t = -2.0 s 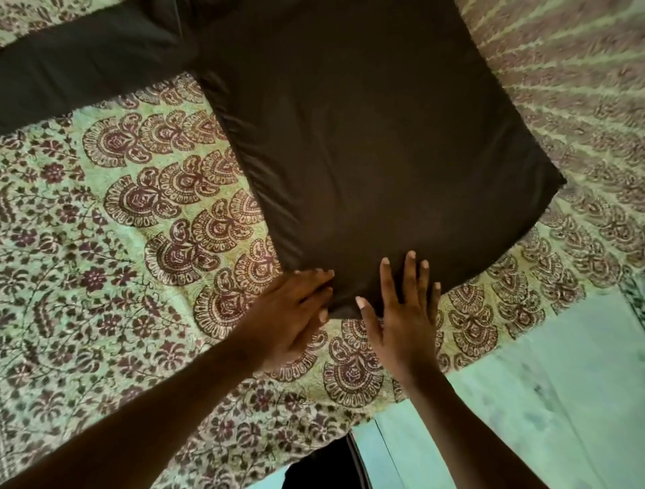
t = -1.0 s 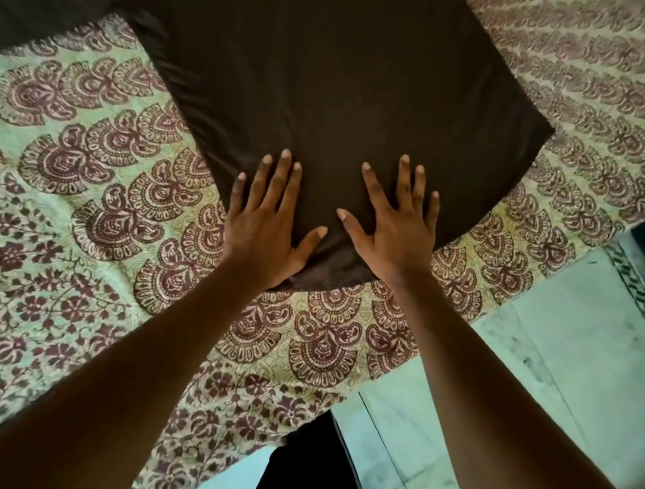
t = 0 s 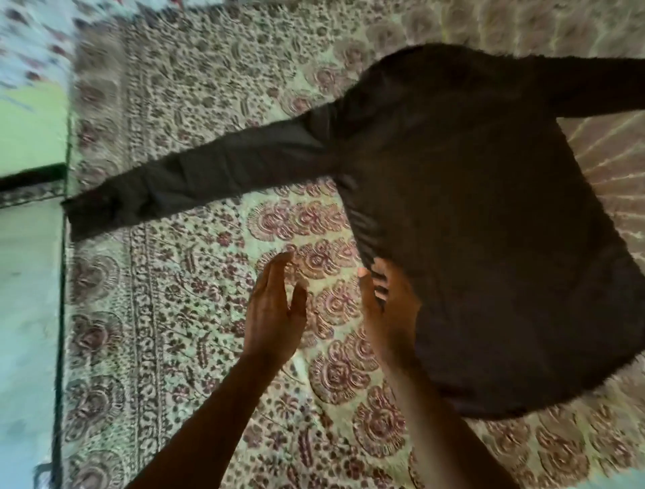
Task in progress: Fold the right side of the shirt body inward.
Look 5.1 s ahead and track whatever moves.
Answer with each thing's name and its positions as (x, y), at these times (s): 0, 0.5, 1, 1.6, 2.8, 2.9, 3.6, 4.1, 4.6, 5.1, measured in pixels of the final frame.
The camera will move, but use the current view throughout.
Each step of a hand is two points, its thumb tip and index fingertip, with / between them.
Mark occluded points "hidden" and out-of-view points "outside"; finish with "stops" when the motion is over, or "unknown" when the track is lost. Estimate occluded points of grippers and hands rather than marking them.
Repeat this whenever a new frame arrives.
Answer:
dark brown long-sleeved shirt: (479, 217) (479, 217) (411, 191) (447, 190) (440, 222) (440, 221) (436, 228) (435, 217) (447, 203) (480, 187)
left hand: (302, 281)/(291, 253) (151, 232)/(123, 215) (92, 221)/(82, 207) (228, 242)/(222, 206) (491, 105)/(483, 91) (498, 99)/(493, 92) (479, 130)/(475, 113) (480, 126)/(479, 103) (462, 134)/(454, 122) (419, 225)/(424, 212)
right hand: (364, 268)/(374, 258) (217, 227)/(222, 215) (145, 202)/(176, 209) (246, 195)/(243, 188) (600, 44)/(593, 36) (601, 48)/(600, 23) (553, 85)/(566, 85) (539, 95)/(551, 80) (489, 128)/(490, 114) (459, 207)/(457, 208)

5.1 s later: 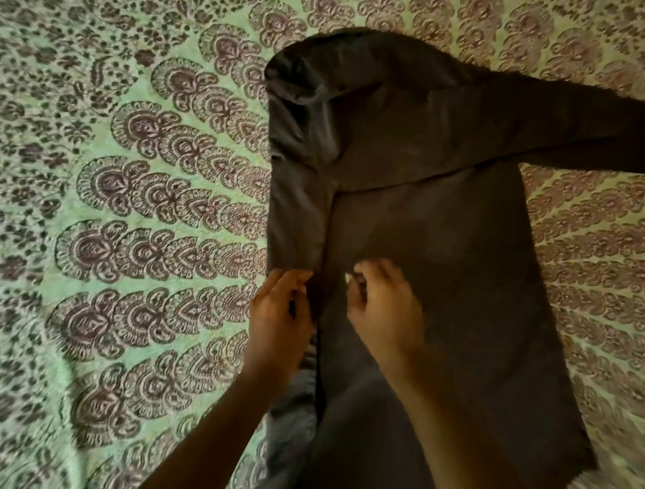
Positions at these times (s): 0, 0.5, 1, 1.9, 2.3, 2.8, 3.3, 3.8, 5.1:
dark brown long-sleeved shirt: (408, 237) (412, 276) (411, 304) (414, 312) (415, 308) (415, 285) stops
left hand: (296, 291)/(307, 274) (263, 385)/(276, 375) outside outside/(317, 437) outside/(310, 434) (307, 428)/(302, 339) outside/(306, 439) (309, 482)/(283, 359) (346, 417)/(338, 363)
right hand: (352, 276)/(355, 273) (310, 443)/(329, 425) outside outside/(382, 469) outside/(345, 449) (323, 417)/(335, 368) outside/(346, 440) (327, 378)/(332, 314) (404, 436)/(410, 375)

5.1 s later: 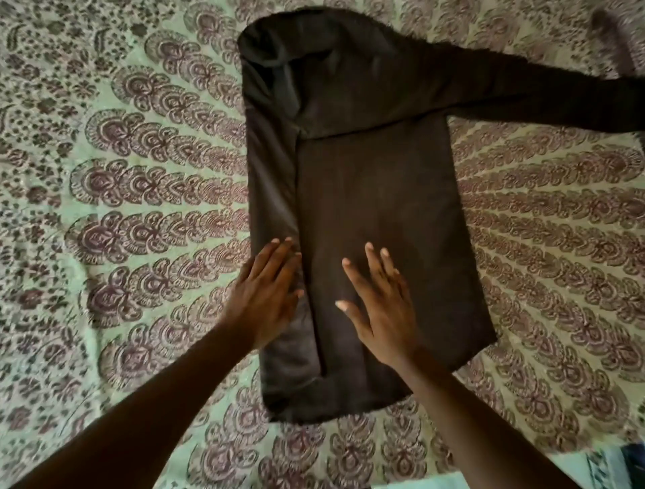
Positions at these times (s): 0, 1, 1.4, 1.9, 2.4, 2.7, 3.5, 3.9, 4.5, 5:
dark brown long-sleeved shirt: (358, 202) (361, 186) (366, 179) (351, 180) (355, 199) (354, 200) (363, 211) (363, 218) (365, 215) (361, 207)
left hand: (300, 289)/(296, 258) (365, 152)/(356, 120) (364, 152)/(354, 120) (353, 94)/(356, 97) (344, 174)/(346, 167) (347, 183)/(337, 153) (316, 259)/(307, 238) (319, 309)/(299, 252) (302, 334)/(295, 273) (297, 189)/(287, 136)
right hand: (341, 299)/(348, 260) (451, 72)/(449, 50) (454, 57)/(456, 48) (375, 182)/(378, 167) (401, 170)/(421, 135) (409, 176)/(411, 170) (338, 340)/(350, 329) (342, 310)/(354, 308) (336, 335)/(358, 336) (350, 210)/(361, 202)

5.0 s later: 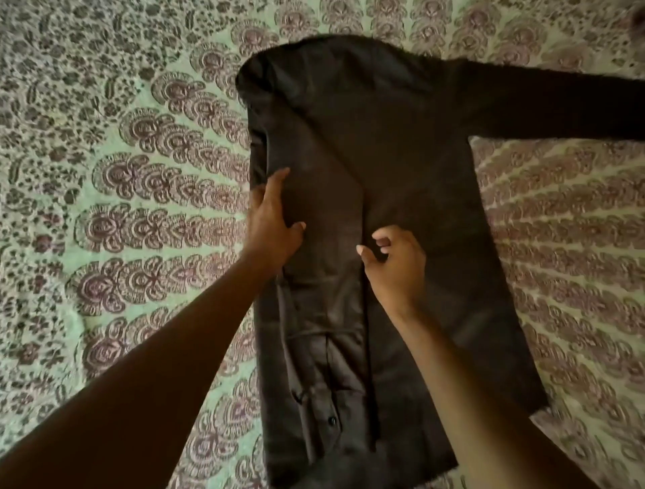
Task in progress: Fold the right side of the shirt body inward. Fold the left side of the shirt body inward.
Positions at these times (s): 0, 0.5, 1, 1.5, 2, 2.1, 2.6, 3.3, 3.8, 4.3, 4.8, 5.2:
dark brown long-sleeved shirt: (373, 242) (381, 257) (374, 251) (374, 253) (376, 237) (375, 238) (374, 230) (370, 230) (359, 216) (359, 216) (359, 216) (372, 187)
left hand: (300, 227)/(287, 172) (288, 118)/(273, 100) (270, 85)/(274, 75) (273, 100)/(273, 74) (302, 257)/(306, 230) (306, 293)/(309, 252) (302, 364)/(307, 294) (318, 438)/(312, 318) (318, 374)/(311, 313) (450, 239)/(445, 204) (617, 166)/(587, 113) (614, 175)/(582, 123)
right hand: (360, 247)/(372, 238) (347, 178)/(350, 177) (356, 188)/(353, 179) (355, 187)/(357, 180) (333, 265)/(334, 247) (332, 288)/(335, 266) (341, 392)/(335, 336) (351, 449)/(338, 366) (354, 365)/(361, 332) (499, 250)/(504, 236) outside outside

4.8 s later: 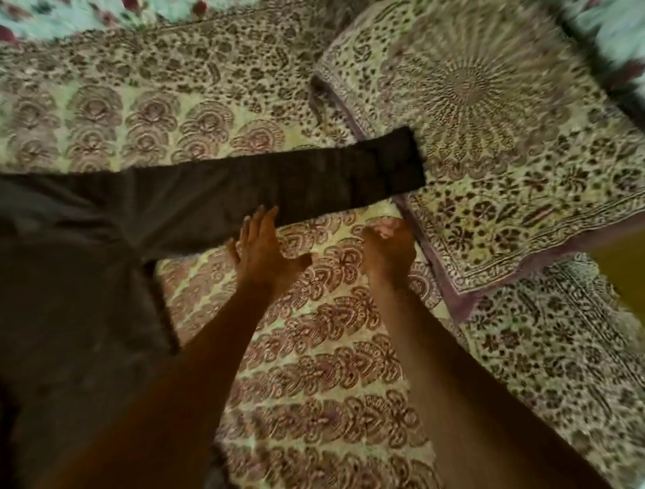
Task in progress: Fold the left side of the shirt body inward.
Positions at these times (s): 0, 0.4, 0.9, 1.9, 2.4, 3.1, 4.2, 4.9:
dark brown long-sleeved shirt: (61, 353) (88, 337) (51, 379) (123, 360) (75, 376) (58, 409) (1, 451) outside
left hand: (311, 257)/(271, 206) (319, 260)/(278, 212) (200, 234)/(183, 215) outside outside outside (82, 421)/(69, 388) outside
right hand: (363, 228)/(375, 221) (374, 178)/(378, 190) (232, 272)/(235, 256) outside outside (66, 332)/(78, 301) outside/(174, 469) outside

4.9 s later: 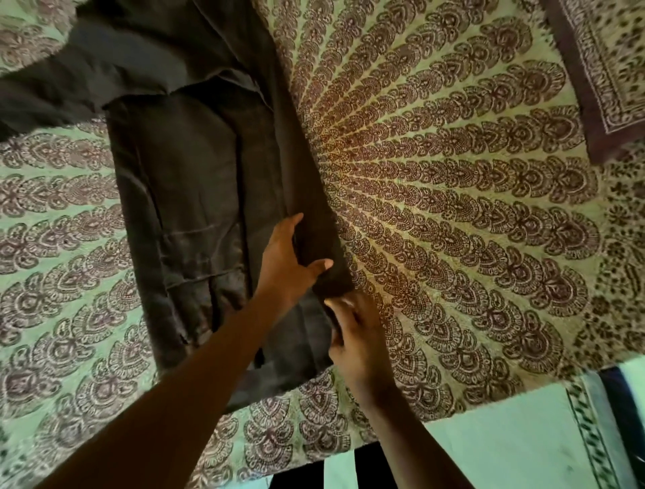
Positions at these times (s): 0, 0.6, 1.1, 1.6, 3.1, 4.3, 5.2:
dark brown long-sleeved shirt: (227, 187) (223, 190) (219, 184) (219, 184) (219, 184) (222, 176) (212, 166)
left hand: (331, 263)/(301, 215) (303, 300)/(299, 252) (313, 306)/(301, 227) (331, 307)/(307, 233) (310, 272)/(276, 185) (211, 105)/(211, 80) (287, 182)/(268, 128)
right hand: (340, 334)/(329, 299) (349, 350)/(341, 327) (339, 273)/(328, 257) (341, 314)/(343, 279) (315, 224)/(307, 197) (297, 158)/(289, 139) (309, 211)/(303, 189)

